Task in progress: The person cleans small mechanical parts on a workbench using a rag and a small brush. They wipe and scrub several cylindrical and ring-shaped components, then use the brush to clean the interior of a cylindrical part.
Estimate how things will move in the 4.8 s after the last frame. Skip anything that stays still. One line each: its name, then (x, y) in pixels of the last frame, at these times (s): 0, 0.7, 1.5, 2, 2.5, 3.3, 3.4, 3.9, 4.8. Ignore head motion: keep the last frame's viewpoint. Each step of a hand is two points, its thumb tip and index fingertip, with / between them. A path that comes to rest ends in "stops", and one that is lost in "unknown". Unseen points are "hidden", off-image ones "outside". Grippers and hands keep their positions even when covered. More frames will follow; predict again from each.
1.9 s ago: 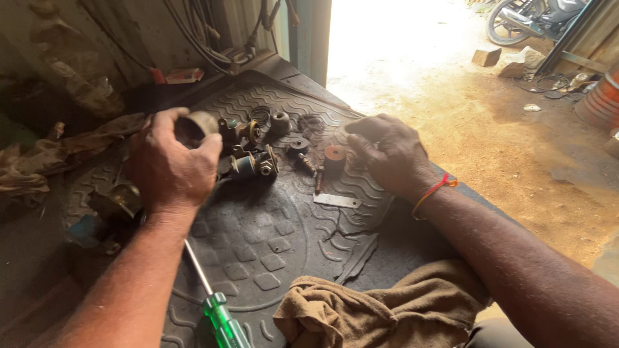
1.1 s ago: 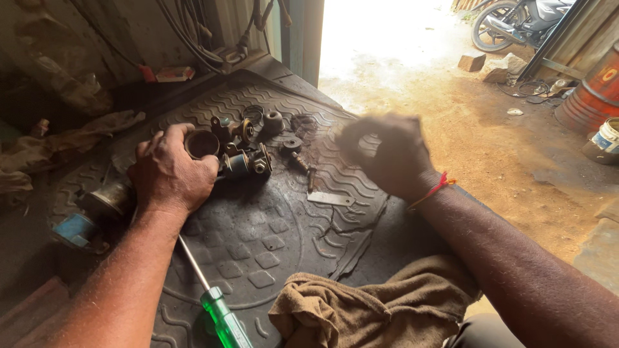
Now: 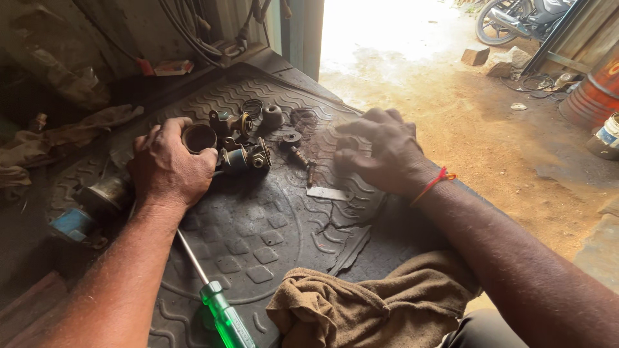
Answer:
blue-banded solenoid assembly: (245, 158) (245, 158) (245, 158) (257, 153) (224, 153) hidden hidden hidden hidden
left hand: (211, 154)/(187, 124) (211, 153)/(188, 126) (217, 129)/(205, 95) (263, 157)/(262, 128) (222, 155)/(226, 134) (224, 147)/(227, 127) (224, 146)/(223, 127) (227, 132)/(217, 123) (225, 139)/(213, 124)
right hand: (339, 155)/(340, 135) (339, 139)/(345, 138) (336, 160)/(343, 152) (338, 136)/(339, 134) (333, 140)/(337, 136) (346, 151)/(355, 147) (350, 146)/(354, 142) (318, 133)/(319, 136) (322, 116)/(324, 117)

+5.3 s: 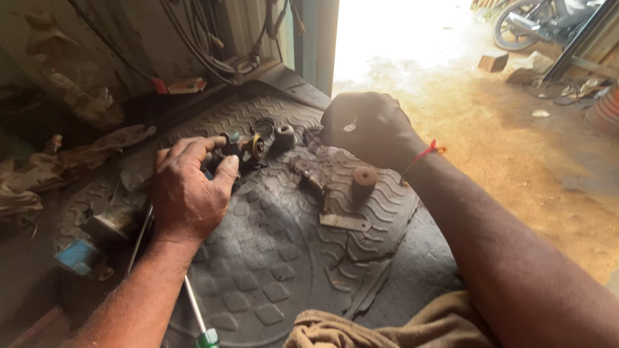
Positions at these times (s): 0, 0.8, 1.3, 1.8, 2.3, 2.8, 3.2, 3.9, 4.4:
left hand: (234, 160)/(222, 144) (234, 159)/(223, 142) (236, 159)/(225, 142) (235, 160)/(224, 142) (231, 160)/(220, 144) (234, 159)/(220, 142) (236, 150)/(223, 131) (297, 186)/(292, 155) (300, 200)/(300, 174)
right hand: (331, 136)/(334, 131) (342, 117)/(356, 110) (338, 141)/(343, 136) (338, 145)/(343, 139) (333, 121)/(330, 115) (351, 142)/(353, 136) (337, 164)/(339, 155) (321, 157)/(324, 147) (329, 167)/(320, 161)

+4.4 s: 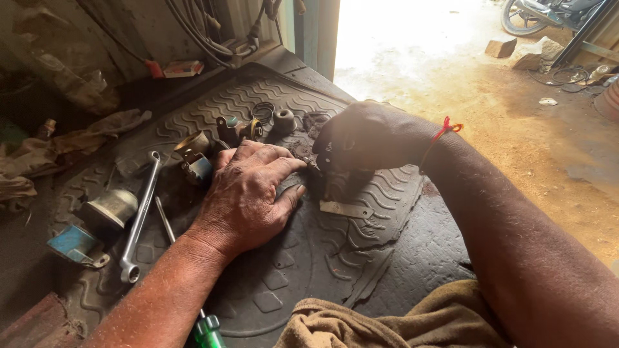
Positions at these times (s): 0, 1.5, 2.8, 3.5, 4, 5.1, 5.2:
right hand: (331, 157)/(321, 150) (326, 140)/(323, 139) (337, 106)/(343, 113) (337, 144)/(340, 134) (334, 155)/(328, 140) (361, 167)/(373, 162) (356, 170)/(369, 159)

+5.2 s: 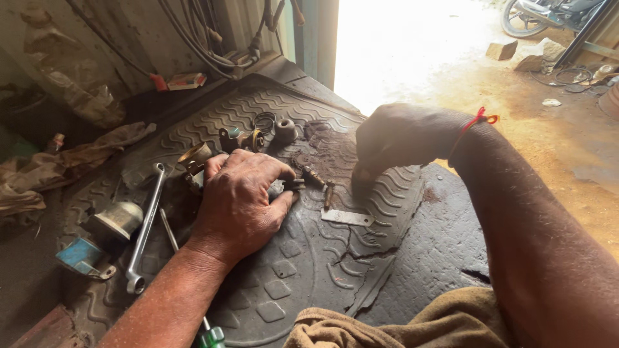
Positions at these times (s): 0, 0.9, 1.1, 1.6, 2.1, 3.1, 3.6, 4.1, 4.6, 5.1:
copper-topped cylinder: (364, 178) (335, 154) (340, 164) (325, 157) (257, 215) stops
short grey metal ring: (295, 195) (295, 195) (295, 195) (292, 187) (267, 163) hidden hidden (259, 241) stops
left hand: (292, 196)/(291, 178) (282, 199)/(292, 159) (283, 198)/(293, 158) (291, 196)/(299, 158) (270, 174)/(269, 147) (291, 209)/(288, 177) (294, 215)/(284, 187) (235, 144)/(223, 135) (235, 143)/(222, 137) (240, 146)/(225, 135)
right hand: (356, 178)/(369, 167) (335, 150)/(333, 150) (334, 159)/(335, 156) (313, 165)/(315, 132) (318, 170)/(319, 165) (312, 177)/(313, 164) (318, 181)/(317, 165) (276, 215)/(283, 197) (328, 114)/(325, 118) (281, 104)/(284, 96)

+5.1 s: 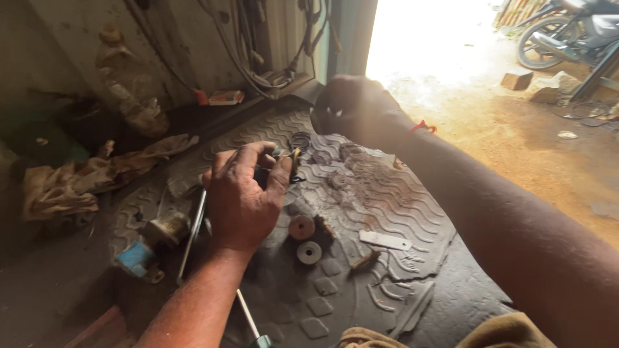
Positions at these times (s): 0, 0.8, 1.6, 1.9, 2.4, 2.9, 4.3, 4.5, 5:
domed metal bushing: hidden hidden (396, 176) (399, 175) (404, 154) (377, 174) (285, 287) stops
flat steel blade: (385, 241) (385, 241) (385, 241) (385, 241) (385, 241) (385, 241) (375, 236) stops
right hand: (323, 124)/(325, 116) (374, 155)/(363, 149) (402, 181)/(393, 169) (403, 189)/(396, 170) (414, 173)/(404, 151) (378, 189)/(376, 173) (386, 254)/(389, 231) (386, 250)/(391, 231) (385, 246)/(386, 224)

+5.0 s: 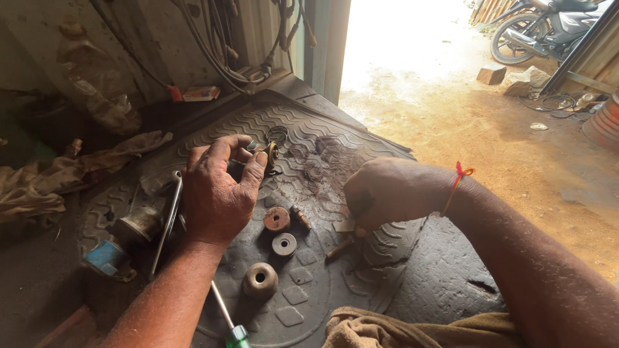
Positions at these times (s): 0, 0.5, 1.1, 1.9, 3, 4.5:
flat steel blade: (346, 226) (329, 177) (315, 134) (301, 132) hidden hidden
left hand: (263, 156)/(250, 143) (265, 157)/(251, 144) (273, 163)/(261, 150) (271, 160)/(258, 150) stops
right hand: (361, 236)/(361, 215) (353, 181)/(353, 177) (323, 122)/(320, 123) (309, 125)/(303, 125) (339, 135)/(336, 141) (318, 170)/(315, 171)

